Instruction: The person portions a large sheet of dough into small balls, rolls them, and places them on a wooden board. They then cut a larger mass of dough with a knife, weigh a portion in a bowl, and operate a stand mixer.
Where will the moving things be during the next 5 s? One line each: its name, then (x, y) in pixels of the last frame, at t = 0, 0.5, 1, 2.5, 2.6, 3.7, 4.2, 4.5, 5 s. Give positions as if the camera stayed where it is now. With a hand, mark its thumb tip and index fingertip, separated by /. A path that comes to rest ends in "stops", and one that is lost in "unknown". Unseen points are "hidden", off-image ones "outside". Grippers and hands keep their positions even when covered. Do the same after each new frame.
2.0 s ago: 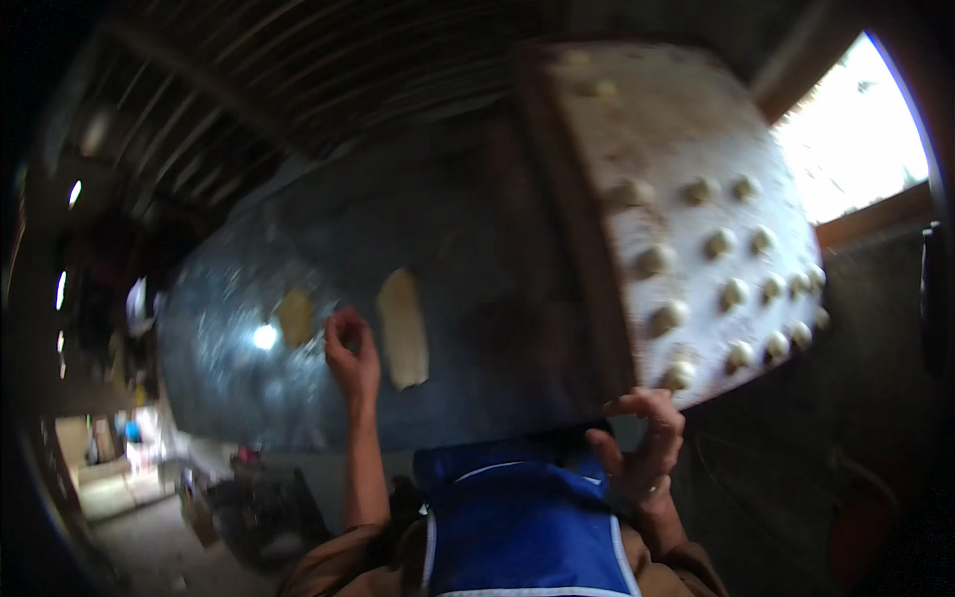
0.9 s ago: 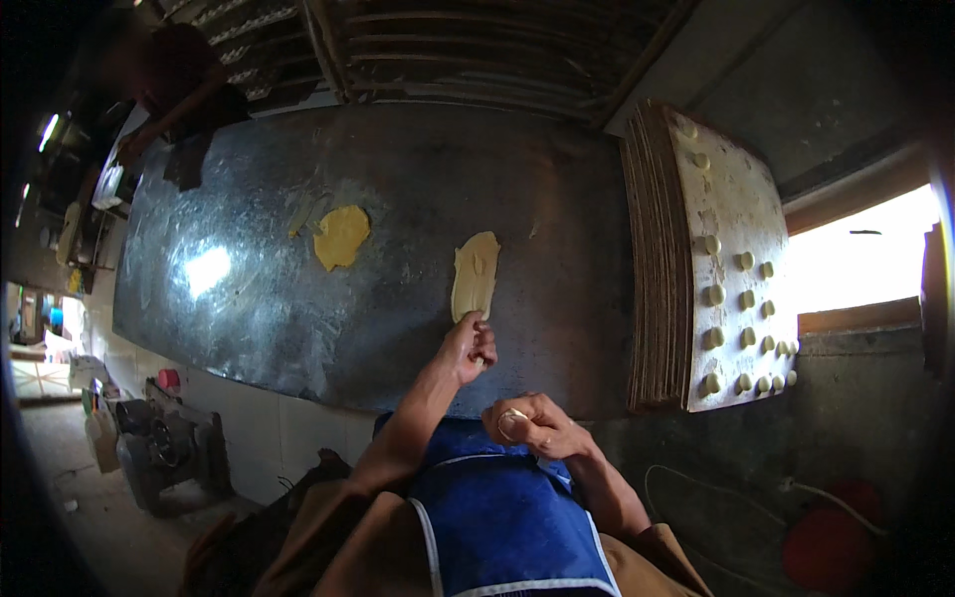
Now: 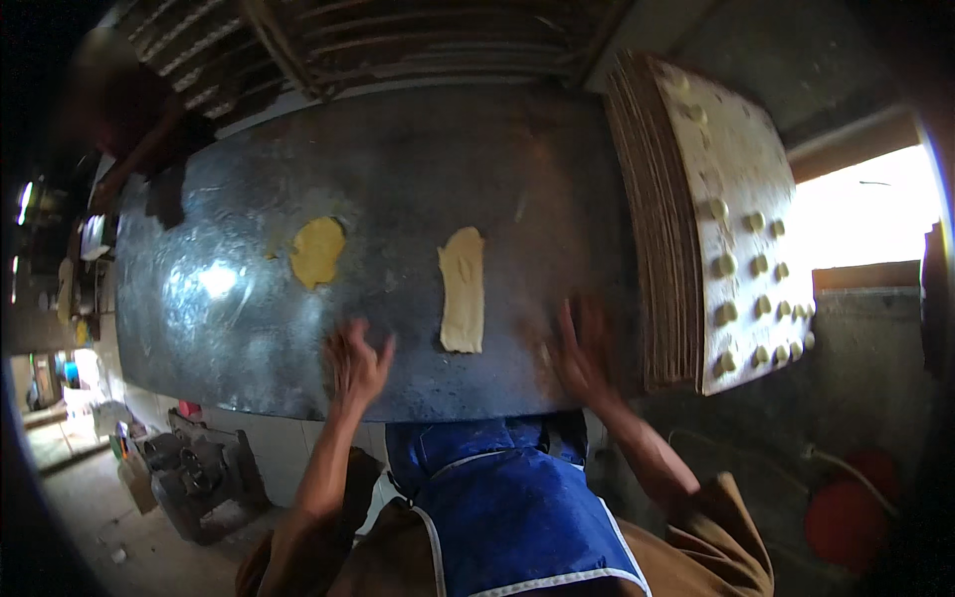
small pale dough ball: hidden hidden hidden (522, 449) (511, 408) hidden hidden (566, 363) (794, 271)
small pale dough ball: hidden hidden (402, 357) (433, 356) (411, 348) hidden (378, 359) (600, 282) (789, 235)
left hand: (388, 337)/(371, 327) (408, 312)/(393, 305) (403, 337)/(392, 336) (443, 351)/(437, 344) (425, 350)/(417, 344) (404, 338)/(399, 336) (373, 368)/(385, 353) (584, 300)/(625, 299) (783, 233)/(811, 224)
right hand: (549, 337)/(558, 297) (521, 320)/(527, 310) (541, 343)/(552, 336) (520, 452)/(499, 440) (530, 434)/(516, 412) (543, 343)/(556, 332) (561, 345)/(569, 333) (595, 373)/(599, 351) (808, 284)/(844, 282)

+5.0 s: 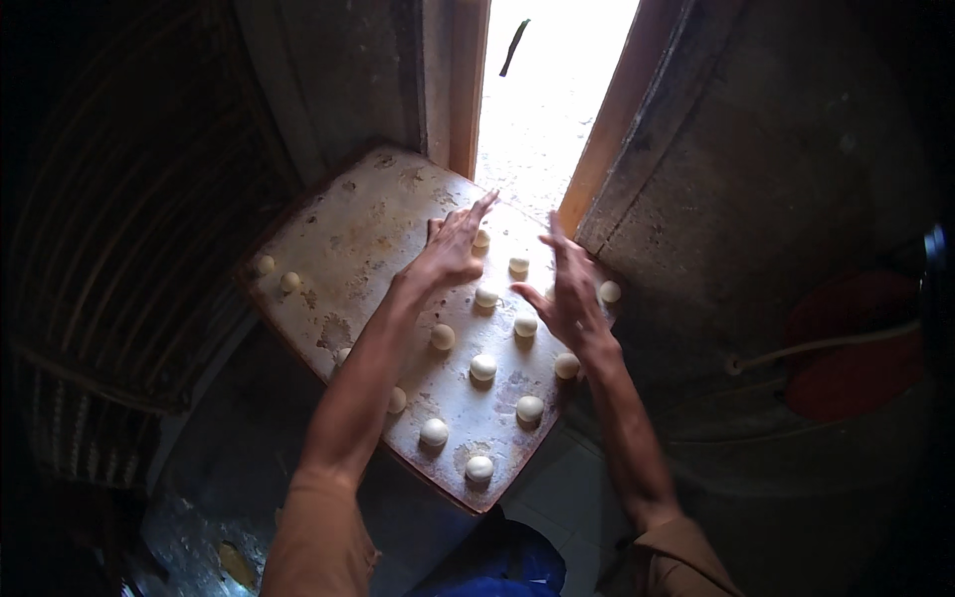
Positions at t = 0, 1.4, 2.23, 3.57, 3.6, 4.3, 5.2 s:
small pale dough ball: hidden hidden hidden hidden hidden (419, 513) (531, 245)
small pale dough ball: hidden hidden outside hidden hidden outside (493, 220)
left hand: (464, 249)/(483, 195) (325, 529)/(333, 536) outside (320, 576)/(312, 582) (331, 582)/(324, 589) outside/(324, 596) (482, 228)/(483, 162)
right hand: (522, 272)/(557, 210) (346, 575)/(360, 572) (388, 564)/(360, 556) (394, 521)/(386, 516) (391, 526)/(385, 519) (413, 532)/(398, 518) (545, 244)/(558, 184)

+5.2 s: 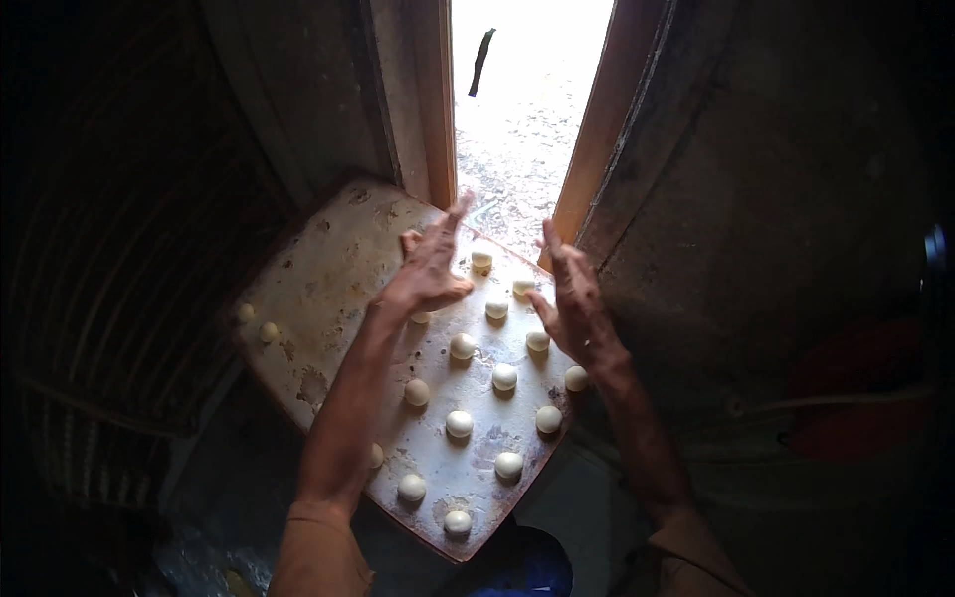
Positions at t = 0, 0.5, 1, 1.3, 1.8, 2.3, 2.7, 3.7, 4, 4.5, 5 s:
flat strip of pale dough: (307, 574) (307, 574) (300, 564) (308, 558) (301, 572) (288, 584) stops
left hand: (470, 269)/(467, 198) (291, 583)/(275, 579) (342, 592)/(334, 586) (311, 554)/(328, 553) (319, 558)/(330, 559) outside (315, 591)/(296, 594) outside outside outside outside
right hand: (536, 286)/(545, 223) outside/(358, 583) (320, 559)/(330, 574) (325, 573)/(343, 575) (267, 578)/(275, 577) (303, 589)/(298, 584) (378, 564)/(368, 547) (382, 538)/(376, 526) (397, 553)/(388, 543) (410, 576)/(392, 566) (414, 573)/(406, 569)

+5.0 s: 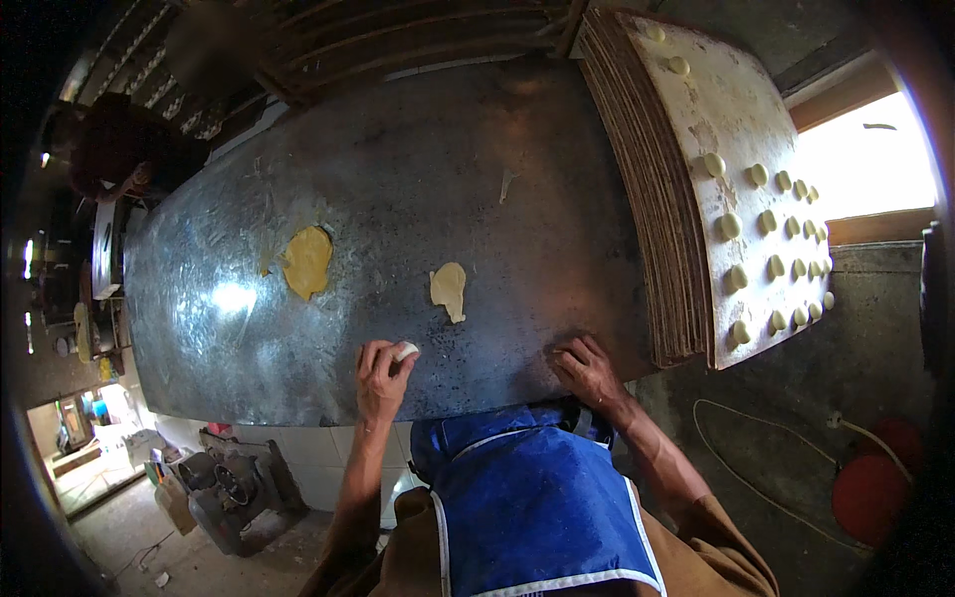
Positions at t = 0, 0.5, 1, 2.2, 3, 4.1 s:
small pale dough ball: (406, 351) (412, 352) (418, 354) (699, 101) stops
small pale dough ball: (585, 334) (581, 340) (578, 346) (712, 194) (733, 119) (733, 119)
left hand: (410, 352)/(397, 343) (414, 314)/(405, 313) (421, 335)/(411, 337) (682, 131)/(711, 81) (675, 300)/(677, 257) (328, 532)/(326, 524)
right hand: (563, 360)/(566, 350) (537, 319)/(543, 309) (558, 335)/(566, 326) (716, 218)/(753, 169) (708, 240)/(719, 195) (302, 275)/(300, 238)

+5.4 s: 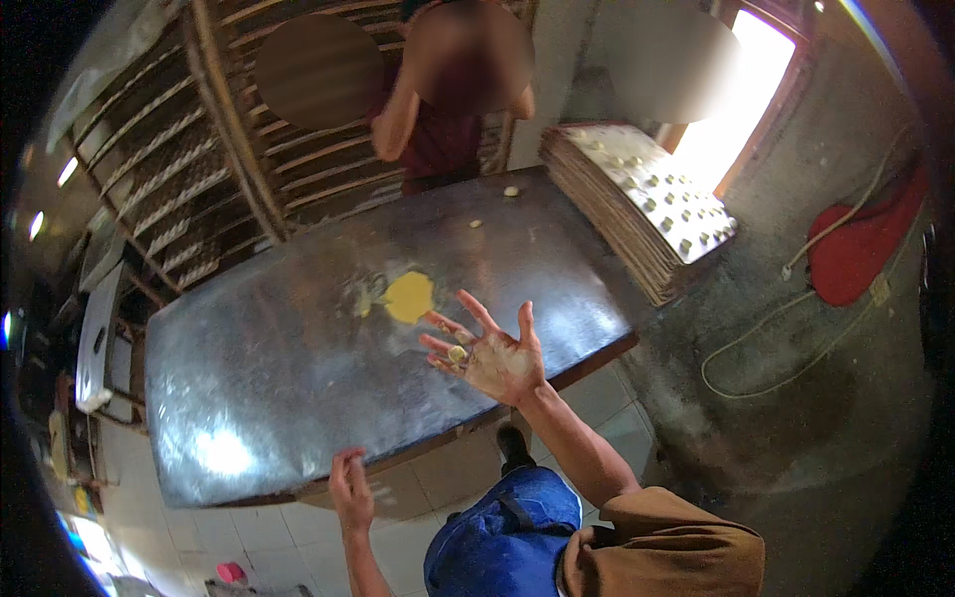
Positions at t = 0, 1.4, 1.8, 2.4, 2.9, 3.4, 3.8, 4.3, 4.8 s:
left hand: (356, 458)/(363, 452) (473, 358)/(469, 354) (478, 351)/(476, 345) (473, 360)/(471, 353) (472, 356)/(470, 351) (470, 355)/(468, 351) (463, 351)/(459, 348) (521, 212)/(494, 189) (503, 308)/(495, 292)
right hand: (530, 301)/(457, 292) (493, 316)/(492, 285) (471, 266)/(483, 237) (496, 319)/(497, 290) (478, 308)/(482, 275) (489, 320)/(490, 287) (482, 267)/(497, 238) (539, 318)/(538, 287) (527, 269)/(541, 244)

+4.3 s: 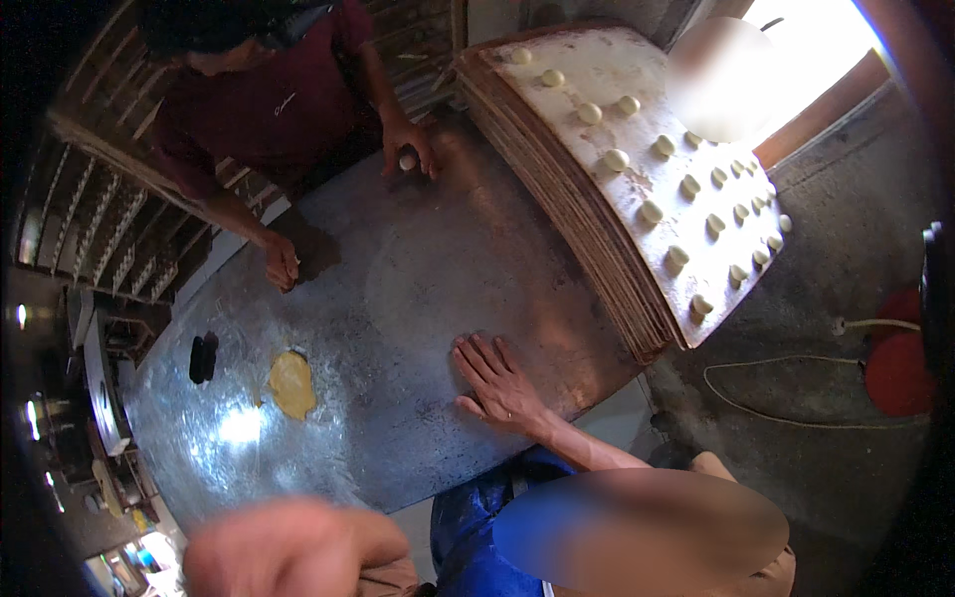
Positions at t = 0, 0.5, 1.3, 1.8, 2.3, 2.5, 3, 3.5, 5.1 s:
left hand: (277, 504)/(223, 482) (402, 397)/(387, 382) (360, 468)/(345, 453) (304, 593)/(302, 589) outside outside (265, 578)/(271, 578) (224, 564)/(227, 563) (131, 521)/(133, 519)
right hand: (459, 394)/(458, 347) (452, 302)/(472, 259) (383, 376)/(379, 351) (278, 413)/(267, 392) (171, 445)/(160, 433) (167, 448)/(158, 436) (164, 443)/(161, 434) (147, 499)/(146, 494) (122, 503)/(124, 500)

